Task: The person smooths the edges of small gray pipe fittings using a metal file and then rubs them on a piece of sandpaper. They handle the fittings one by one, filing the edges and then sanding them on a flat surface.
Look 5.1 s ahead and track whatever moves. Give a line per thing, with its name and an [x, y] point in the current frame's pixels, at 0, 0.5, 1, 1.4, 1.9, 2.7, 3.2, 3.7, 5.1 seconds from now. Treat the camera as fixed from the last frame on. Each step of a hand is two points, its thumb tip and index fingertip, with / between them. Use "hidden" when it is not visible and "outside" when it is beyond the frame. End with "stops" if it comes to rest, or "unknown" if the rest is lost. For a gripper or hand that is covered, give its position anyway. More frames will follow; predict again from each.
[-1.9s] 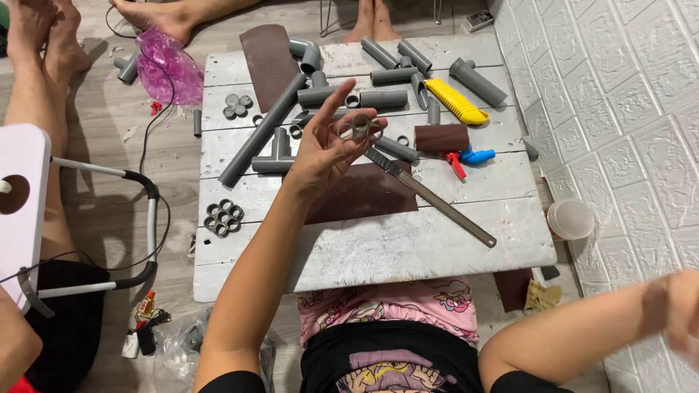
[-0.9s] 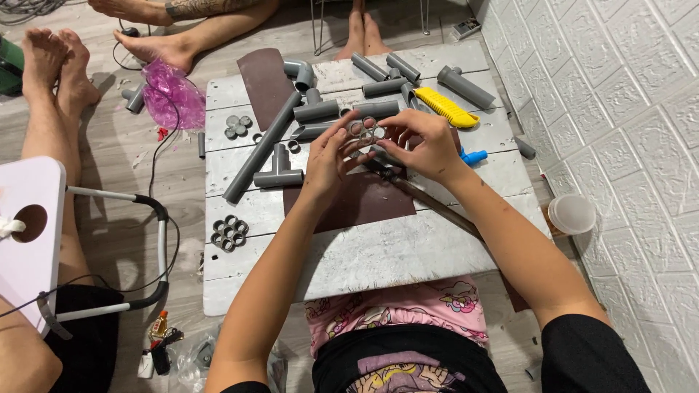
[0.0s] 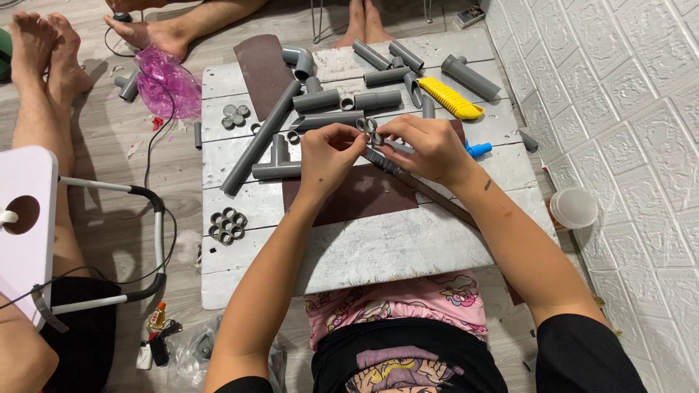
flower-shaped cluster of gray pipe rings: [369, 131] [378, 128] [380, 131] [375, 134] [378, 138] [367, 138] [350, 131] [348, 137] [358, 146]
small piece of brown sandpaper: [457, 130] hidden hidden hidden hidden hidden [425, 135] [425, 137] [399, 129]
left hand: [367, 139]/[364, 138] [346, 128]/[354, 137] [374, 150]/[377, 140] [374, 149]/[374, 143] [376, 152]/[372, 148] [375, 153]/[375, 132] [363, 130]/[354, 130] [346, 135]/[349, 113] [340, 133]/[375, 129]
right hand: [382, 139]/[379, 131] [385, 138]/[389, 126] [383, 138]/[389, 124] [382, 141]/[387, 127] [382, 144]/[385, 131] [388, 131]/[379, 121] [417, 135]/[420, 128] [421, 147]/[418, 135] [399, 134]/[402, 118]

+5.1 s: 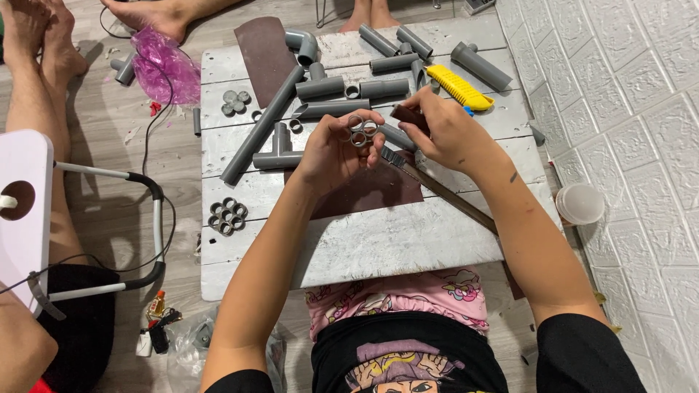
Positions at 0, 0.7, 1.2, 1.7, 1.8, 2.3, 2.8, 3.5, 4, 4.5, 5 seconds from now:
flower-shaped cluster of gray pipe rings: [363, 133] [345, 126] [334, 117] [325, 115] [323, 114] [331, 120] [325, 119] [350, 129] [361, 140] [359, 135] [362, 134]
small piece of brown sandpaper: [408, 117] [377, 128] [374, 126] [379, 125] [378, 123] [368, 112] [361, 113] [401, 132] [395, 145] [396, 146] [374, 144]
left hand: [343, 120]/[380, 115] [382, 130]/[366, 119] [367, 115]/[354, 108] [362, 116]/[345, 105] [361, 114]/[344, 105] [364, 110]/[353, 108] [363, 112]/[346, 106] [339, 116]/[361, 110] [353, 116]/[363, 120] [346, 117]/[363, 125] [359, 131]/[372, 123]
right hand: [405, 122]/[409, 105] [388, 131]/[377, 125] [387, 127]/[379, 119] [381, 135]/[373, 111] [384, 130]/[374, 111] [386, 122]/[382, 107] [370, 132]/[366, 111] [377, 131]/[380, 129] [375, 146]/[378, 145] [370, 148]/[375, 147] [377, 140]/[377, 140]

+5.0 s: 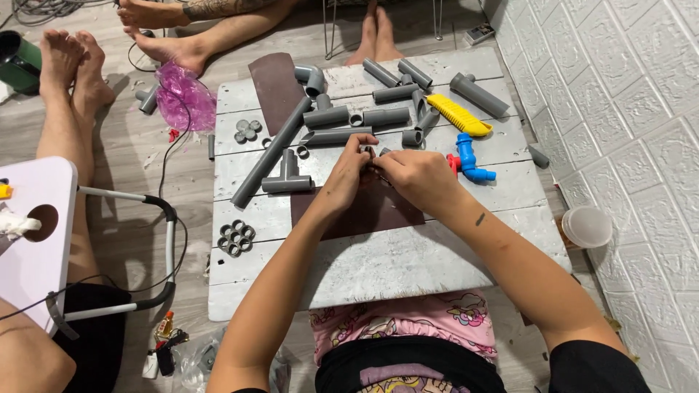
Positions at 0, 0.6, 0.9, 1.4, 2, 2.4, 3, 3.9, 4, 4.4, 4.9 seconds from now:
flower-shaped cluster of gray pipe rings: [368, 157] [375, 147] [392, 165] [381, 165] [373, 159] [376, 156] [371, 155] [375, 156] [377, 163] [387, 175] [388, 168]
small piece of brown sandpaper: [379, 167] [388, 155] [383, 162] [376, 163] [368, 164] [380, 157] [379, 151] [376, 155] [384, 160] [382, 166] [380, 174]
left hand: [364, 155]/[377, 147] [392, 166]/[378, 128] [401, 188]/[400, 145] [383, 155]/[375, 163] [350, 173]/[383, 120] [353, 166]/[381, 158] [370, 176]/[367, 179] [357, 153]/[360, 186] [351, 165]/[380, 170] [349, 185]/[390, 155] [353, 174]/[386, 148]
right hand: [381, 163]/[382, 163] [388, 157]/[390, 146] [403, 158]/[406, 182] [388, 169]/[385, 166] [389, 169]/[387, 172] [392, 162]/[389, 166] [388, 158]/[385, 163] [391, 161]/[390, 155] [389, 166]/[392, 160] [396, 170]/[396, 171] [394, 175]/[396, 182]

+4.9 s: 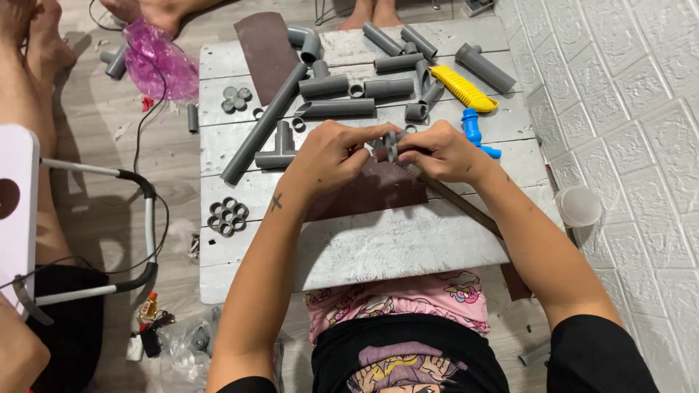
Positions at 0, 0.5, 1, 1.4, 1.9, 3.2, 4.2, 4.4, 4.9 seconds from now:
flower-shaped cluster of gray pipe rings: [391, 146] [408, 116] [383, 139] [378, 144] [362, 146] [348, 130] [356, 133] [359, 122] [356, 111]
small piece of brown sandpaper: [382, 152] [402, 124] [378, 140] [389, 140] [375, 144] [385, 124] [398, 126] [405, 121] [384, 127]
left hand: [356, 151]/[392, 125] [372, 148]/[379, 119] [383, 149]/[389, 113] [385, 166]/[388, 112] [367, 119]/[372, 136] [334, 111]/[358, 110] [356, 104]/[363, 126] [369, 127]/[370, 120] [364, 116]/[371, 118]
right hand: [398, 154]/[399, 161] [415, 129]/[415, 145] [393, 146]/[399, 157] [391, 146]/[394, 149] [391, 135]/[379, 132] [394, 132]/[382, 116] [393, 130]/[398, 120] [396, 119]/[395, 115] [403, 124]/[379, 116]

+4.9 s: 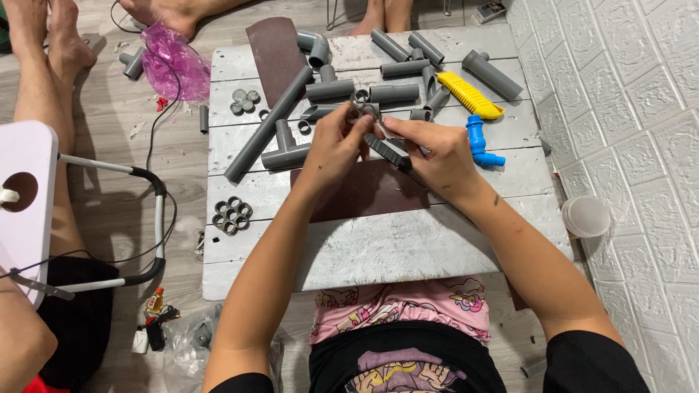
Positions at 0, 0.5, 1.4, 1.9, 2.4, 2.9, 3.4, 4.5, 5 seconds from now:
flower-shaped cluster of gray pipe rings: [364, 115] [370, 117] [371, 119] [381, 130] [368, 120] [370, 123] [384, 131] [358, 118] [360, 135]
small piece of brown sandpaper: [391, 131] [393, 134] [390, 129] [387, 121] [395, 112] [425, 134] [417, 112] [409, 116] [408, 116]
left hand: [371, 119]/[379, 121] [377, 124]/[382, 129] [380, 124]/[382, 133] [385, 137]/[381, 149] [372, 128]/[369, 140] [379, 133]/[372, 144] [389, 144]/[393, 102] [364, 123]/[378, 109] [350, 133]/[380, 106]
right hand: [410, 128]/[386, 120] [411, 123]/[391, 122] [404, 130]/[386, 114] [404, 131]/[384, 112] [418, 128]/[398, 111] [423, 132]/[416, 138] [421, 117]/[429, 95] [410, 125]/[407, 111] [420, 124]/[405, 112]

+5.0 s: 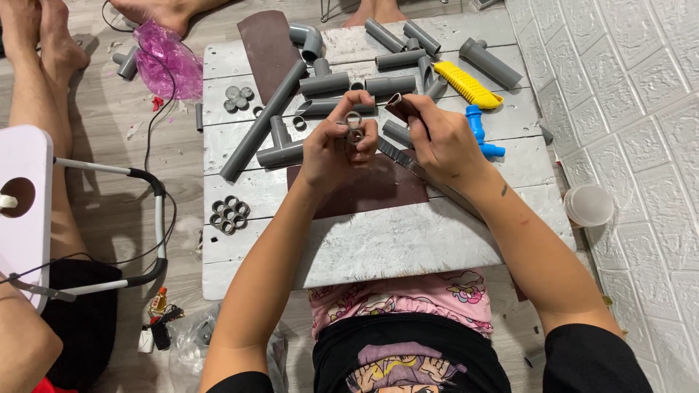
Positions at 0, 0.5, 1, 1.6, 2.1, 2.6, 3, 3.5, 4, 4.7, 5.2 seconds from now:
flower-shaped cluster of gray pipe rings: [354, 129] [360, 130] [362, 134] [349, 124] [345, 121] [345, 121] [353, 123] [357, 126] [366, 119] [378, 127] [381, 131]
small piece of brown sandpaper: [402, 108] [390, 117] [391, 118] [374, 116] [371, 115] [370, 113] [379, 121] [374, 128] [384, 119] [398, 136] [393, 138]
left hand: [344, 127]/[373, 98] [352, 116]/[369, 94] [368, 114]/[379, 114] [384, 122]/[376, 134] [387, 118]/[373, 137] [378, 117]/[368, 138] [381, 117]/[372, 140] [357, 114]/[374, 138] [371, 123]/[363, 110] [391, 138]/[390, 114] [391, 145]/[396, 112]
right hand: [414, 115]/[399, 104] [395, 124]/[387, 99] [392, 128]/[391, 127] [393, 123]/[377, 104] [387, 129]/[377, 106] [386, 122]/[375, 99] [384, 127]/[382, 118] [379, 133]/[384, 123] [385, 124]/[383, 111] [404, 126]/[389, 141] [402, 140]/[394, 155]

